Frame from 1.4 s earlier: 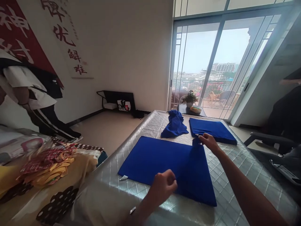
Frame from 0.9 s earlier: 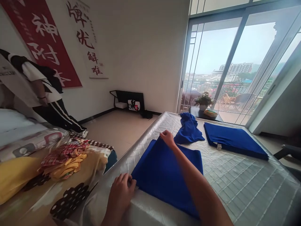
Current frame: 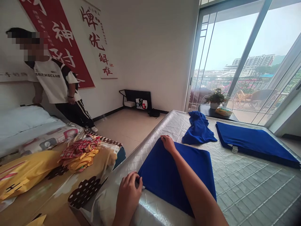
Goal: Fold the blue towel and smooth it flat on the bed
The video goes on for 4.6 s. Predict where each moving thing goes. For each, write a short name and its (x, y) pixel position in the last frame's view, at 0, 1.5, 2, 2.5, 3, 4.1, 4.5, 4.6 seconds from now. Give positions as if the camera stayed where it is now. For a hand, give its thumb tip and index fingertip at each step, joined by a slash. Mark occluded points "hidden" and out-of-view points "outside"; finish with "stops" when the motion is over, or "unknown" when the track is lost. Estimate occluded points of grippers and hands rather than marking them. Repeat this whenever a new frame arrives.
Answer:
blue towel: (173, 176) (289, 222) hidden (227, 197) (217, 194) (210, 191) (210, 186) (211, 186)
left hand: (141, 177)/(140, 179) (199, 135)/(187, 127) unknown
right hand: (162, 139)/(160, 137) outside unknown

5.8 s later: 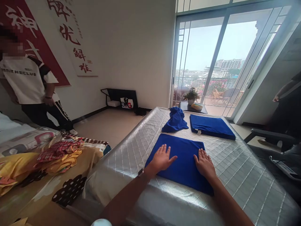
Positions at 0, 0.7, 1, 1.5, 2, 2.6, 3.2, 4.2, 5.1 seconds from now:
left hand: (178, 158)/(171, 148) (169, 149)/(164, 141) (167, 149)/(162, 141) (167, 149)/(161, 141) unknown
right hand: (195, 156)/(200, 150) (196, 156)/(200, 151) (195, 157)/(200, 151) (196, 157)/(200, 151) (195, 147)/(197, 142) (195, 147)/(198, 143) unknown

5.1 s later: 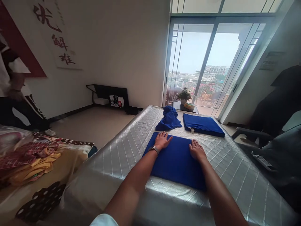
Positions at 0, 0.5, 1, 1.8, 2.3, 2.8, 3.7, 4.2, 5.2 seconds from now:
blue towel: (175, 158) (178, 159) (178, 159) (174, 159) (176, 161) (176, 159) (190, 144) (192, 171) (180, 163)
left hand: (173, 137)/(167, 133) (167, 136)/(161, 132) (166, 137)/(162, 132) (156, 132)/(157, 132) (155, 133)/(156, 133) (156, 132)/(158, 130) (152, 113)/(149, 110) (148, 116)/(145, 113) (157, 132)/(160, 132)
right hand: (190, 144)/(192, 140) (190, 144)/(193, 140) (191, 144)/(192, 140) (195, 145)/(194, 141) (198, 144)/(197, 141) (194, 139)/(197, 142) unknown

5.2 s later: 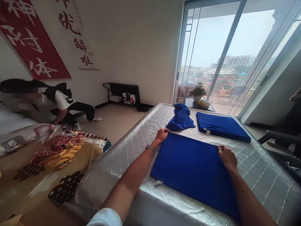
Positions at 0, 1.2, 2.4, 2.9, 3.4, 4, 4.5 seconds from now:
blue towel: (193, 168) (190, 167) (189, 166) (189, 164) (189, 166) (190, 167) (188, 165)
left hand: (168, 132)/(171, 132) (189, 142)/(191, 141) (179, 138)/(172, 132) (209, 150)/(203, 143) (176, 140)/(170, 133) (190, 147)/(186, 139) (206, 148)/(200, 142)
right hand: (218, 146)/(218, 147) (209, 149)/(212, 145) (208, 153)/(212, 148) (209, 155)/(211, 148) (209, 149)/(213, 144) stops

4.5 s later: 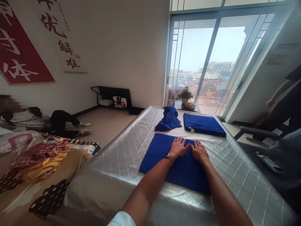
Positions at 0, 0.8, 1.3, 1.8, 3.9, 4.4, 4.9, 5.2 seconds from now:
blue towel: (175, 161) (176, 159) (175, 159) (175, 159) (173, 158) (173, 158) (173, 158) (170, 157)
left hand: (189, 144)/(185, 139) (161, 137)/(156, 133) (195, 154)/(191, 147) (159, 147)/(154, 140) unknown
right hand: (192, 146)/(195, 141) (192, 153)/(196, 148) (193, 154)/(195, 148) (193, 153)/(196, 147) (194, 176)/(197, 165) (193, 175)/(197, 164) unknown

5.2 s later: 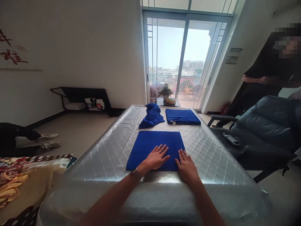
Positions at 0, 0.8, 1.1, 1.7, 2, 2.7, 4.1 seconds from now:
left hand: (169, 156)/(169, 148) (143, 159)/(139, 149) (177, 157)/(173, 147) (147, 158)/(143, 149) (145, 161)/(140, 149) (149, 158)/(140, 147) (146, 146)/(141, 140)
right hand: (176, 159)/(179, 151) (178, 160)/(180, 151) (179, 161)/(180, 153) (178, 161)/(180, 152) (180, 162)/(181, 153) (176, 149)/(179, 142) (174, 137)/(177, 132)

